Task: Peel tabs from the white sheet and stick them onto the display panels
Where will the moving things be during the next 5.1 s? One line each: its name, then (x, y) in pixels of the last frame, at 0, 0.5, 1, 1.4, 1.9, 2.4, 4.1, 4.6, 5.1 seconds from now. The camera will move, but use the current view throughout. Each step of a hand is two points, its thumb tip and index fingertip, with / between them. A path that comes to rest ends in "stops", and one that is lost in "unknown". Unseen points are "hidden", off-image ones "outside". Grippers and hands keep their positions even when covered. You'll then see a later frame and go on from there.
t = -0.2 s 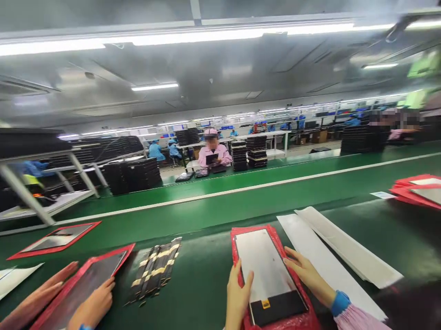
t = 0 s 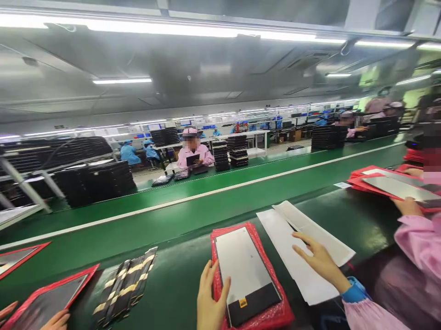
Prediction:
white backing sheet with gray tabs: (314, 232) (314, 232) (314, 232) (312, 227) (307, 229) (295, 244) (293, 254) (284, 249) (284, 249)
gray adhesive tab: hidden hidden hidden hidden hidden hidden hidden (326, 227) (273, 289)
left hand: (227, 278)/(219, 262) (308, 328)/(300, 296) (327, 299)/(301, 247) (319, 285)/(293, 241) (331, 310)/(313, 268) (316, 308)/(307, 295) (314, 301)/(316, 301) (306, 291)/(303, 292) unknown
right hand: (295, 247)/(292, 235) (322, 253)/(317, 247) (322, 251)/(319, 243) (324, 251)/(319, 247) (324, 243)/(322, 241) (313, 285)/(301, 276) (316, 301)/(310, 304) (334, 223)/(334, 226) (289, 307)/(283, 299)

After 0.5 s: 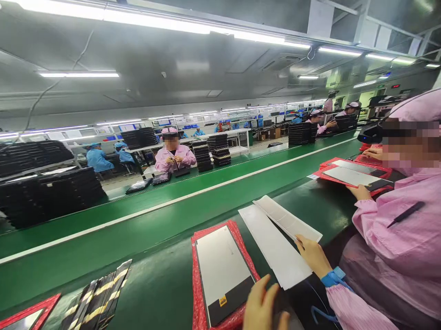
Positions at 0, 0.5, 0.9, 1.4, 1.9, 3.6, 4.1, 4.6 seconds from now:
white backing sheet with gray tabs: (287, 220) (287, 220) (287, 218) (282, 221) (270, 236) (269, 246) (262, 242) (262, 242)
gray adhesive tab: hidden hidden hidden hidden hidden hidden (298, 216) (248, 285)
left hand: (284, 314)/(277, 285) (301, 282)/(278, 238) (295, 271)/(272, 233) (303, 292)/(287, 257) (290, 294)/(285, 282) (289, 287)/(291, 287) (282, 279)/(280, 281) unknown
right hand: (297, 240)/(293, 236) (297, 239)/(295, 232) (298, 238)/(295, 236) (297, 231)/(297, 230) (288, 273)/(277, 266) (290, 287)/(286, 291) (304, 213)/(304, 215) (263, 299)/(256, 293)

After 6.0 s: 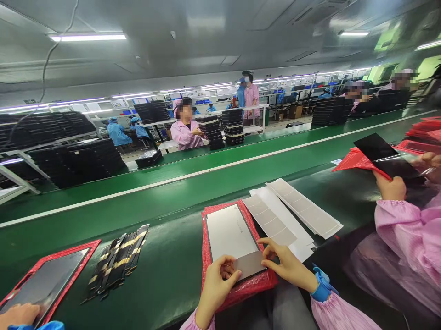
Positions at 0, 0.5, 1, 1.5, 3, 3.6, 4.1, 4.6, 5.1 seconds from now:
display panel on red bubble wrap: (232, 242) (232, 242) (232, 242) (232, 242) (232, 242) (232, 242) (232, 242) (230, 247) (204, 255)
left hand: (242, 271)/(238, 264) (242, 273)/(237, 265) (242, 274)/(238, 265) (242, 272)/(238, 265) (239, 277)/(240, 270) (238, 268)/(236, 262) (222, 261)/(224, 252) (210, 255)/(207, 250) (182, 258)/(183, 255)
right hand: (265, 261)/(257, 241) (265, 262)/(256, 245) (265, 262)/(257, 251) (264, 263)/(256, 251) (266, 265)/(260, 247) (268, 279)/(255, 269) (235, 299)/(235, 264) (256, 283)/(256, 253) (273, 281)/(269, 257)

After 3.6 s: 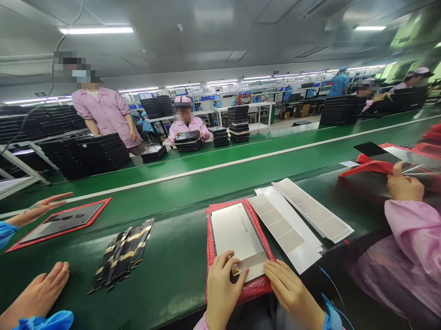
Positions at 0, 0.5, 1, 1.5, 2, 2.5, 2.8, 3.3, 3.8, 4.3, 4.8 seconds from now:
display panel on red bubble wrap: (238, 241) (238, 241) (236, 246) (212, 254) (43, 272) stops
gray adhesive tab: hidden hidden hidden hidden hidden hidden hidden (287, 242) (305, 216) (269, 242) (256, 259)
left hand: (244, 268)/(242, 262) (227, 260)/(229, 251) (215, 253)/(212, 247) (187, 254)/(188, 251) (202, 259)/(199, 248) unknown
right hand: (275, 281)/(262, 270) (241, 300)/(241, 264) (262, 285)/(262, 254) (279, 283)/(275, 258) (295, 250)/(290, 238) (289, 247)/(285, 242) (288, 244)/(283, 242) (290, 240)/(285, 246) (317, 212)/(317, 216) (282, 255)/(277, 249) (261, 266)/(266, 257)

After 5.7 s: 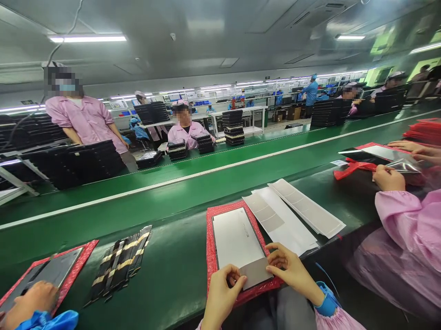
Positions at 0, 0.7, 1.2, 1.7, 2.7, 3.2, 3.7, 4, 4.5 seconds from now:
left hand: (246, 275)/(244, 281) (245, 276)/(244, 280) (244, 279)/(242, 279) (245, 287)/(242, 277) (242, 287)/(242, 269) (242, 289)/(232, 255) (240, 289)/(229, 253) (218, 260)/(211, 251) (214, 253)/(211, 245)
right hand: (268, 267)/(266, 249) (268, 267)/(265, 253) (268, 268)/(265, 256) (272, 271)/(267, 253) (269, 296)/(262, 278) (239, 312)/(235, 280) (266, 286)/(263, 258) (251, 306)/(246, 273) (266, 283)/(267, 256)

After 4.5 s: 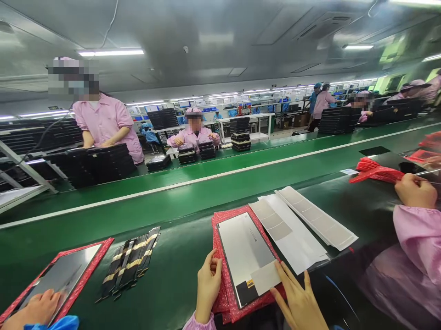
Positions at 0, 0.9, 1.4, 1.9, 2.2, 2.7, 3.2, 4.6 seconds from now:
display panel on red bubble wrap: (249, 256) (180, 273) (183, 267) stops
white backing sheet with gray tabs: (282, 233) (282, 233) (278, 229) (279, 223) (282, 219) (286, 218) (286, 219) (285, 227)
left hand: (221, 258)/(218, 250) (152, 276)/(153, 270) (272, 237)/(270, 228) (273, 229)/(263, 217) (279, 229)/(275, 227) (284, 229)/(280, 228) (283, 232)/(282, 231) (286, 246)/(285, 248)
right hand: (274, 293)/(275, 264) (298, 259)/(295, 242) (281, 233)/(278, 229) (278, 234)/(275, 234) (279, 234)/(277, 234) (283, 232)/(280, 234) (283, 234)/(280, 238) (308, 240)/(306, 239)

